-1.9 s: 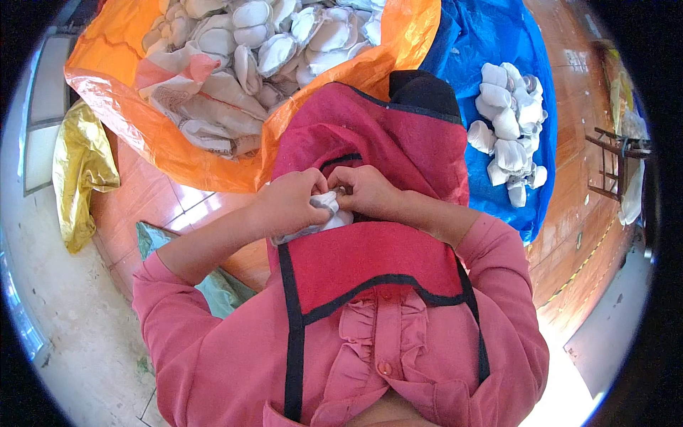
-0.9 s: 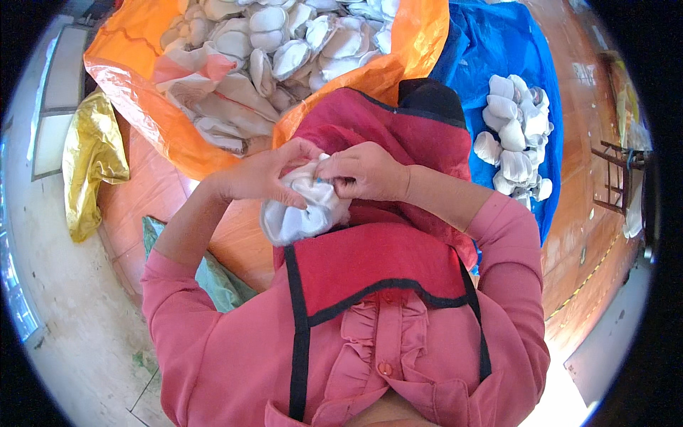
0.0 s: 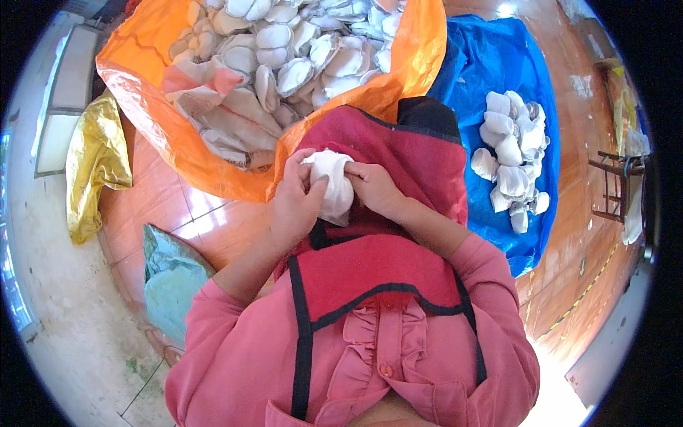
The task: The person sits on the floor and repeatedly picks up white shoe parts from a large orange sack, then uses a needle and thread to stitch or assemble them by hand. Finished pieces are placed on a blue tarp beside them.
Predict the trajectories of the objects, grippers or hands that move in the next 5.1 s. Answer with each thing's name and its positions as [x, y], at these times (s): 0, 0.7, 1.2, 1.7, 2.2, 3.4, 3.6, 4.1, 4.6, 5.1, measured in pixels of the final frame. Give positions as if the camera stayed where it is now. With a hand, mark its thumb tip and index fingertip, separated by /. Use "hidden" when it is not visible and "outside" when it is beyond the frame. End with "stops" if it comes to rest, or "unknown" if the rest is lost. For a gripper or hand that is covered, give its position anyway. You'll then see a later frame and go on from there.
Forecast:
white fabric shoe piece: [333, 186] [340, 184] [344, 184] [346, 193] [339, 185] [343, 182] [340, 181] [338, 186] [346, 148] [309, 147]
left hand: [320, 180]/[312, 154] [329, 177]/[328, 147] [337, 173]/[338, 154] [333, 179]/[338, 158] [322, 177]/[320, 163] [335, 172]/[339, 163] [333, 170]/[338, 162] [324, 179]/[326, 165] [317, 156]/[327, 140] [352, 158]/[352, 135]
right hand: [343, 177]/[334, 172] [358, 169]/[352, 162] [353, 169]/[347, 157] [352, 175]/[344, 171] [354, 171]/[348, 167] [347, 172]/[340, 165] [346, 173]/[338, 166] [345, 174]/[339, 171] [360, 146]/[364, 144] [345, 147]/[346, 146]

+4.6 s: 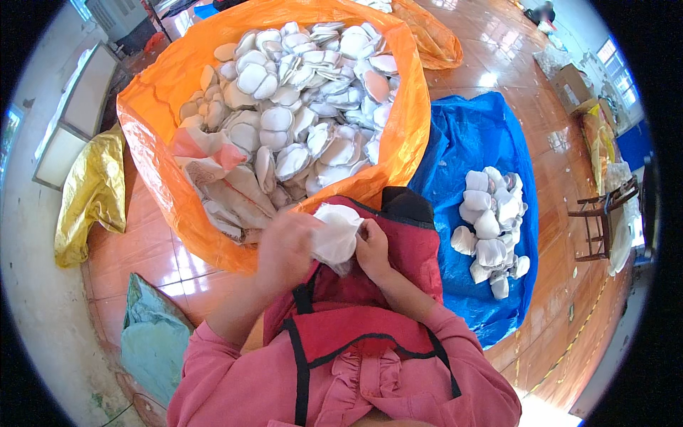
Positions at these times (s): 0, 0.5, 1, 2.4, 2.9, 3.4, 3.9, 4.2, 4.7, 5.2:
white fabric shoe piece: [336, 235] [303, 232] [332, 238] [326, 243] [328, 242] [333, 233] [338, 247] [341, 243] [337, 241] [350, 250]
left hand: [312, 242]/[321, 228] [341, 244]/[341, 223] [335, 237]/[336, 217] [332, 241]/[329, 210] [326, 240]/[326, 216] [331, 228]/[324, 213] [335, 238]/[327, 223] [337, 236]/[326, 222] [331, 237]/[333, 221] [340, 259]/[349, 251]
right hand: [348, 232]/[352, 231] [334, 233]/[335, 232] [335, 232]/[338, 234] [340, 240]/[339, 229] [338, 242]/[341, 226] [340, 229]/[345, 217] [345, 229]/[350, 220] [349, 229]/[347, 222] [349, 229]/[349, 225] [352, 238]/[357, 235]

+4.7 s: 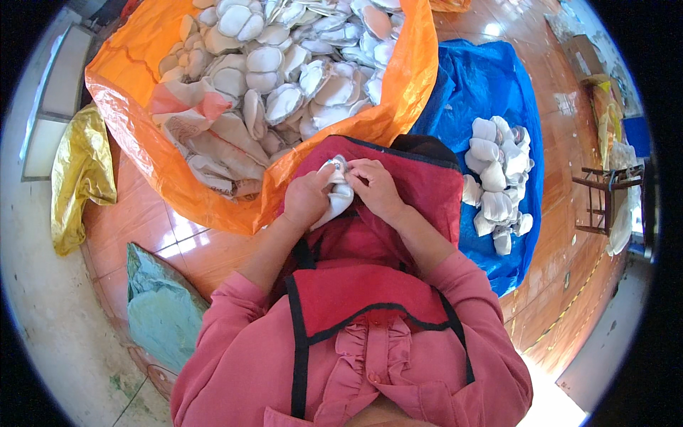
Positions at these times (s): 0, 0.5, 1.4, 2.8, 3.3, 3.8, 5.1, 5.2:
white fabric shoe piece: [337, 191] [352, 201] [353, 213] [337, 221] [342, 227] [337, 227] [292, 194] [292, 196]
left hand: [330, 186]/[333, 168] [341, 210]/[350, 202] [350, 216]/[343, 204] [338, 184]/[328, 184] [346, 189]/[337, 188] [341, 190]/[331, 190] [328, 194]/[328, 172] [329, 193]/[329, 172]
right hand: [350, 177]/[350, 173] [354, 187]/[359, 183] [358, 193]/[357, 195] [344, 212]/[351, 199] [342, 217]/[353, 207] [340, 216]/[349, 207] [323, 189]/[326, 183] [323, 189]/[328, 184]

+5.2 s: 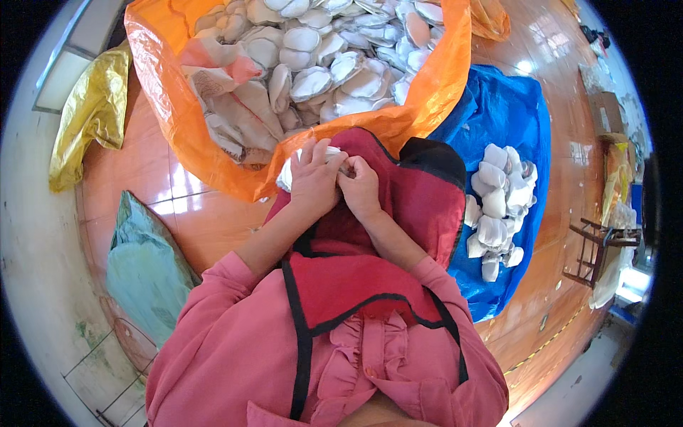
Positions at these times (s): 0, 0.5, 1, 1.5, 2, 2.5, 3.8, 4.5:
white fabric shoe piece: [301, 171] [329, 181] [335, 183] [337, 176] [328, 178] [327, 186] [333, 192] [328, 198]
left hand: [338, 176]/[342, 156] [340, 176]/[339, 158] [346, 191]/[345, 152] [345, 188]/[345, 149] [342, 191]/[342, 178] [327, 182]/[338, 177] [335, 186]/[322, 170] [326, 169]/[325, 173]
right hand: [332, 171]/[338, 167] [333, 177]/[343, 174] [343, 170]/[349, 170] [350, 160]/[354, 163] [346, 161]/[354, 159] [347, 158]/[349, 156] [346, 177]/[337, 160] [336, 179]/[341, 166]

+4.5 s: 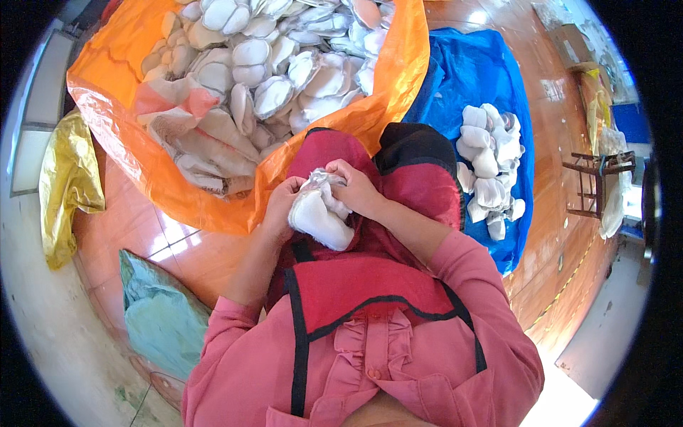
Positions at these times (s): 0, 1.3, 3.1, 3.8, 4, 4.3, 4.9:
white fabric shoe piece: [321, 211] [332, 220] [335, 200] [324, 209] [328, 216] [326, 218] [332, 224]
left hand: [311, 183]/[311, 186] [322, 206]/[311, 201] [318, 189]/[313, 182] [317, 194]/[312, 189] [320, 202]/[317, 196] [319, 208]/[317, 200] [322, 214]/[318, 205]
right hand: [324, 189]/[326, 175] [333, 207]/[328, 190] [336, 173]/[327, 168] [322, 201]/[323, 183] [325, 201]/[325, 187] [322, 204]/[323, 189] [341, 199]/[330, 197]

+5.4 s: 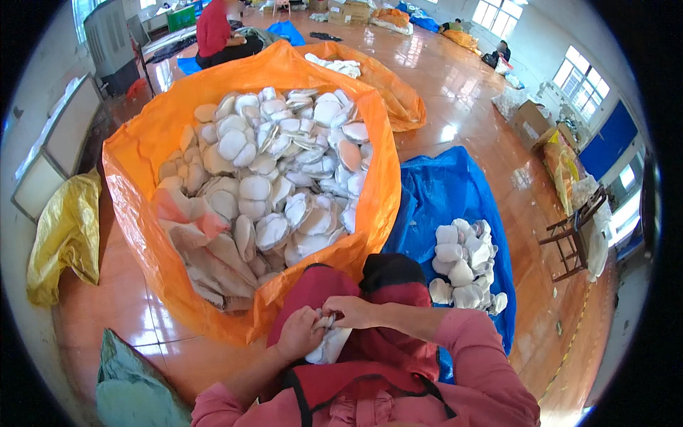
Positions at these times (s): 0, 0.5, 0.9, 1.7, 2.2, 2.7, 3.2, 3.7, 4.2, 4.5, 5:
white fabric shoe piece: [330, 338] [321, 344] [320, 345] [320, 341] [313, 341] [319, 343] [321, 342] [322, 342] [329, 338] stops
left hand: [321, 327]/[316, 321] [319, 333]/[314, 324] [315, 336]/[309, 328] [313, 333]/[310, 325] [309, 330]/[304, 323] [310, 334]/[304, 327] [310, 333]/[305, 326] [317, 344]/[314, 332] [329, 355]/[331, 343] stops
right hand: [333, 328]/[325, 316] [326, 328]/[329, 320] [323, 329]/[327, 324] [323, 328]/[322, 322] [315, 323]/[318, 317] [324, 330]/[322, 322] [320, 330]/[319, 322] [327, 332]/[326, 325] [325, 330]/[334, 326] [320, 333]/[334, 321] [317, 321]/[329, 322]

